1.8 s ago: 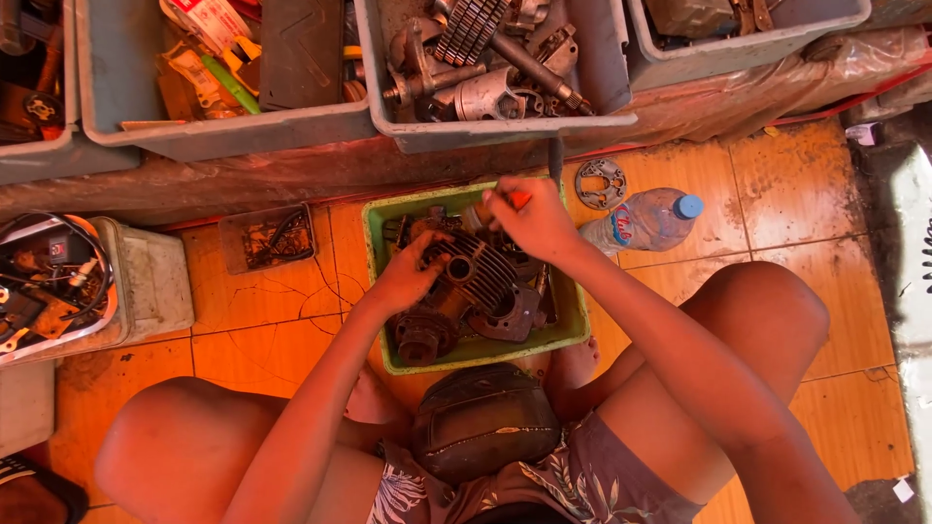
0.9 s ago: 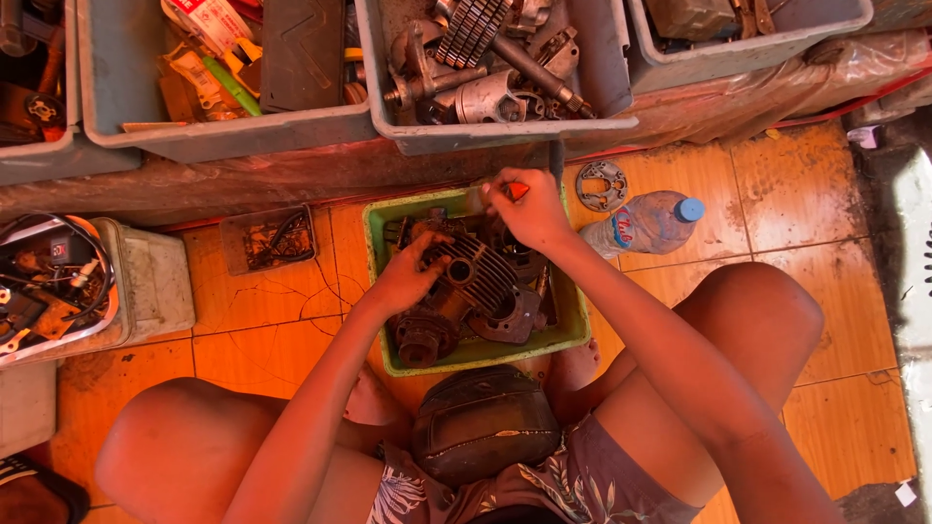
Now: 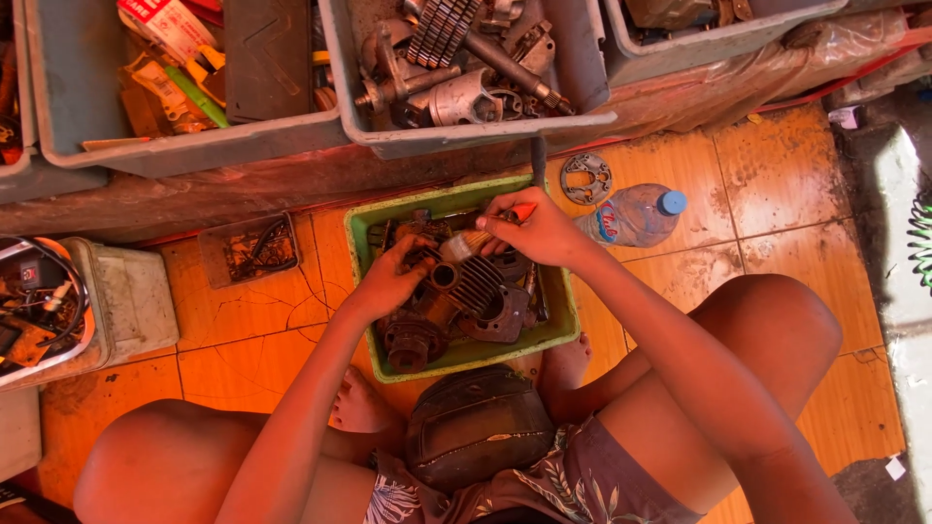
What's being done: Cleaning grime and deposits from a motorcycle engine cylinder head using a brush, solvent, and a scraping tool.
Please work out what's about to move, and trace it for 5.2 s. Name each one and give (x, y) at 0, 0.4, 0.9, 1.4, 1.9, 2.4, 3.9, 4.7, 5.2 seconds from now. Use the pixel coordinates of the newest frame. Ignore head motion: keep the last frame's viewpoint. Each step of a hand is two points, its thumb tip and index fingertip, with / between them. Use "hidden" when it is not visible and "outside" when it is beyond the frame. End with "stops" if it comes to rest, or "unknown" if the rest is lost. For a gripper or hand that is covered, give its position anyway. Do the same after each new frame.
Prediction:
orange-handled paintbrush: (485, 233) (525, 233) (528, 254) (515, 257) (514, 234) (497, 235) (515, 217) (514, 274) (517, 277)
finned engine cylinder head: (457, 279) (462, 271) (468, 273) (467, 273) (460, 268) (464, 268) (459, 256) stops
left hand: (442, 259)/(423, 236) (468, 264)/(435, 235) (462, 268)/(459, 246) (465, 267)/(454, 242) (459, 272)/(424, 234) (450, 247)/(382, 272) (437, 221)/(442, 212) (445, 219)/(443, 207) (448, 221)/(444, 208)
right hand: (485, 222)/(484, 230) (519, 231)/(520, 231) (523, 257)/(519, 258) (512, 257)/(505, 256) (510, 229)/(499, 227) (472, 240)/(502, 235) (499, 198)/(510, 238) (513, 289)/(508, 279) (512, 275)/(520, 291)

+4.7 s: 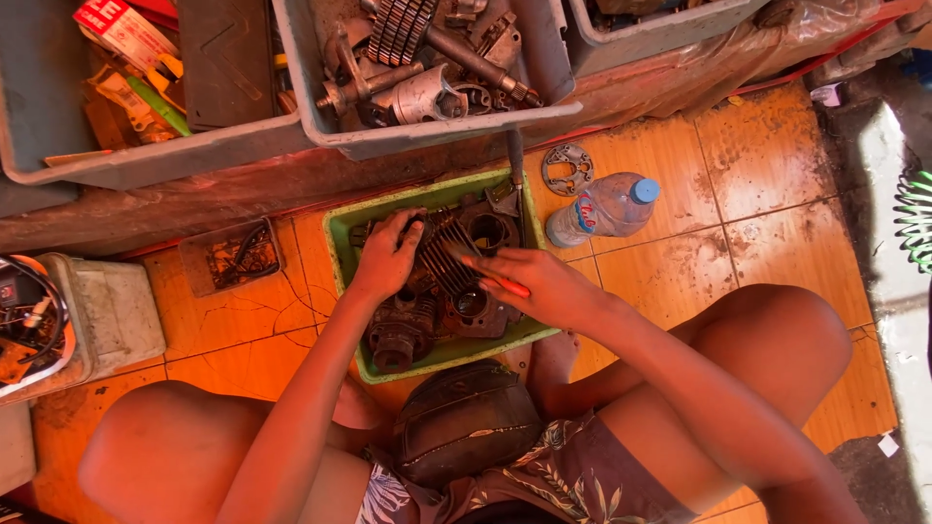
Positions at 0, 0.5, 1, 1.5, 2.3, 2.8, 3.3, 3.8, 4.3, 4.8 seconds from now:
orange-handled paintbrush: (486, 271) (492, 274) (500, 271) (485, 279) (490, 241) (466, 267) (448, 266) (457, 268) (396, 253) (408, 255)
clear plastic bottle with blue cap: (603, 210) (603, 210) (603, 210) (603, 210) (603, 210) (603, 210) (603, 210) (602, 205) (579, 222) (596, 238)
left hand: (418, 219)/(417, 207) (421, 221)/(419, 208) (423, 221)/(421, 209) (422, 218)/(419, 208) (417, 215)/(411, 199) (463, 266)/(462, 262) (457, 276)/(448, 268) (461, 273)/(453, 266) (405, 265)/(395, 258) (411, 269)/(402, 260)
right hand: (486, 286)/(481, 277) (486, 272)/(495, 288) (494, 271)/(516, 289) (483, 285)/(495, 293) (489, 254)/(481, 234) (464, 326)/(480, 273) (555, 289)/(602, 270) (565, 212)/(615, 189) (543, 241)/(505, 184) (523, 239)/(488, 198)

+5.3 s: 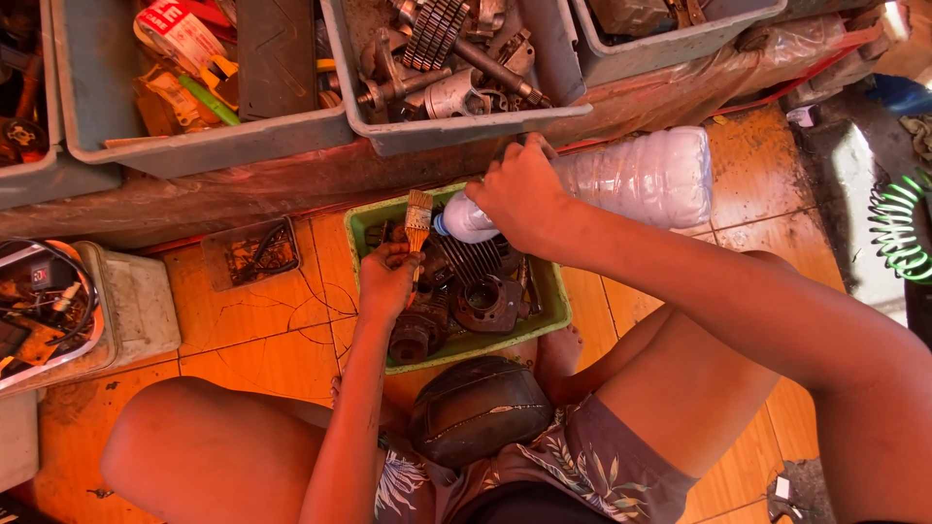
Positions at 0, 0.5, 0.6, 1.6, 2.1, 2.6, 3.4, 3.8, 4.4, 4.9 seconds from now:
clear plastic bottle with blue cap: (585, 188) (609, 206) (595, 209) (584, 214) (605, 181) (598, 166) (648, 207) (610, 229) (580, 231) (627, 205)
right hand: (517, 206)/(486, 185) (528, 226)/(509, 215) (526, 219)/(505, 204) (516, 225)/(487, 204) (531, 194)/(498, 167) (525, 186)/(512, 160) (564, 212)/(538, 193) (525, 243)/(509, 226) (502, 253)/(480, 227) (550, 220)/(522, 194)

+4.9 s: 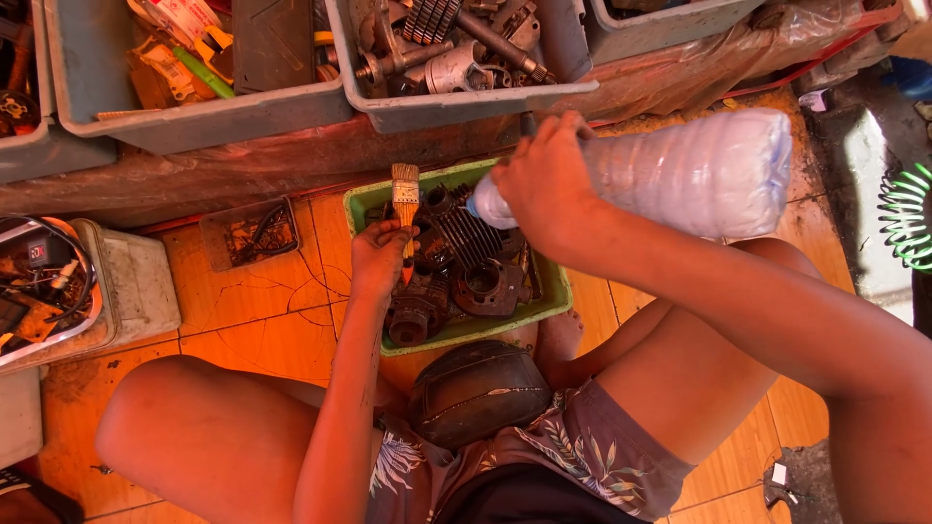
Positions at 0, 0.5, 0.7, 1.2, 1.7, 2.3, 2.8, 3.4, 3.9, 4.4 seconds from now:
orange-handled paintbrush: (406, 218) (411, 217) (416, 217) (427, 213) (427, 212) (424, 214) (439, 180) (484, 204) (486, 269) (469, 242)
clear plastic bottle with blue cap: (638, 179) (685, 184) (672, 189) (664, 198) (620, 168) (620, 182) stops
left hand: (407, 227)/(400, 224) (409, 227)/(403, 221) (416, 226)/(409, 219) (427, 221)/(416, 216) (437, 224)/(423, 215) (440, 229)/(420, 215) (467, 195)/(451, 189) (440, 191)/(438, 194) (439, 204)/(437, 198) (439, 206)/(437, 202)
right hand: (555, 199)/(526, 171) (594, 205)/(567, 184) (592, 200)/(566, 171) (593, 222)/(557, 201) (595, 187)/(635, 140) (596, 278)/(626, 267) (479, 195)/(477, 192) (472, 218)/(472, 212) (488, 276)/(479, 273) (502, 270)/(468, 254)

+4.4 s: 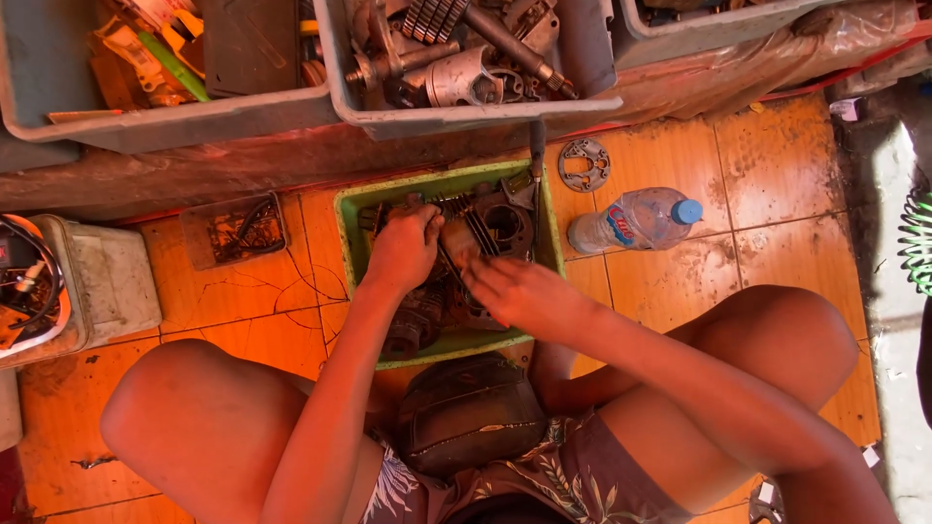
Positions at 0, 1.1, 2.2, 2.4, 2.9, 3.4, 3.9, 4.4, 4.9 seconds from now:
orange-handled paintbrush: (470, 263) (537, 245) (502, 254) (509, 230) (498, 285) (502, 295) (512, 292) (505, 291) (505, 290)
left hand: (439, 220)/(437, 213) (458, 265)/(455, 252) (463, 310)/(472, 304) (461, 315)/(474, 308) (463, 331)/(467, 333) (434, 290)/(434, 267) (431, 289)/(457, 251) (426, 280)/(454, 245) (430, 281)/(452, 247)
right hand: (503, 296)/(468, 278) (532, 257)/(524, 242) (496, 257)/(503, 267) (499, 231)/(493, 237) (505, 291)/(496, 293) (510, 308)/(493, 305) (522, 307)/(506, 298) (505, 302)/(499, 294) (502, 302)/(494, 294)

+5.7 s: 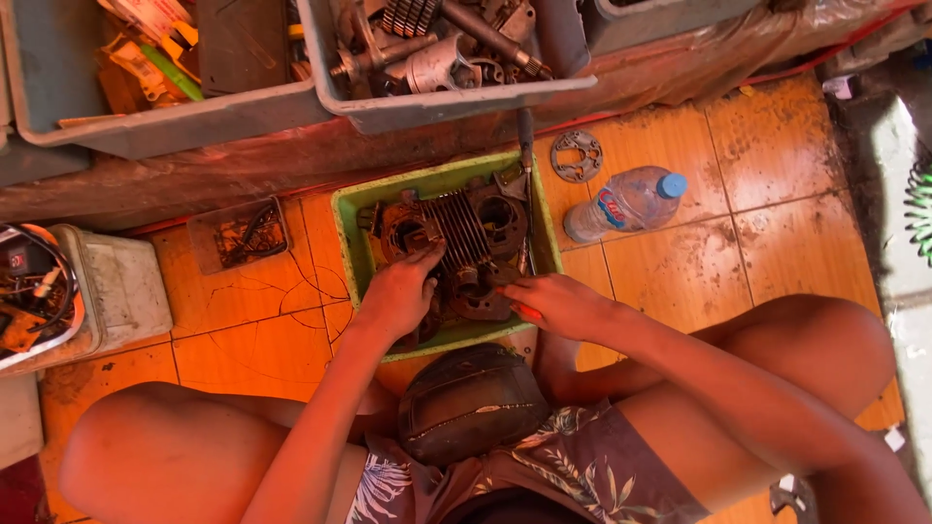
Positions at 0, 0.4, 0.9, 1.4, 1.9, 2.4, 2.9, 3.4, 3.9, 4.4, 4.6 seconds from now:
orange-handled paintbrush: (513, 298) (505, 294) (503, 295) (494, 306) (459, 293) (437, 295) (464, 309) (482, 316) (484, 315) (483, 309) (484, 306)
left hand: (432, 281)/(446, 244) (434, 279)/(445, 244) (435, 284)/(442, 243) (423, 281)/(441, 243) (410, 265)/(417, 240) (389, 274)/(395, 248) (389, 271)/(391, 249) (379, 284)/(374, 266) (390, 287)/(384, 265) (397, 291)/(391, 267) (398, 292)/(393, 268)
right hand: (518, 304)/(513, 298) (516, 307)/(503, 297) (508, 306)/(499, 295) (490, 317)/(487, 310) (451, 293)/(462, 298) (446, 297)/(443, 289) (470, 332)/(460, 321) (487, 339)/(482, 323) (490, 338)/(483, 322) (485, 331)/(484, 321) (486, 324)/(487, 317)

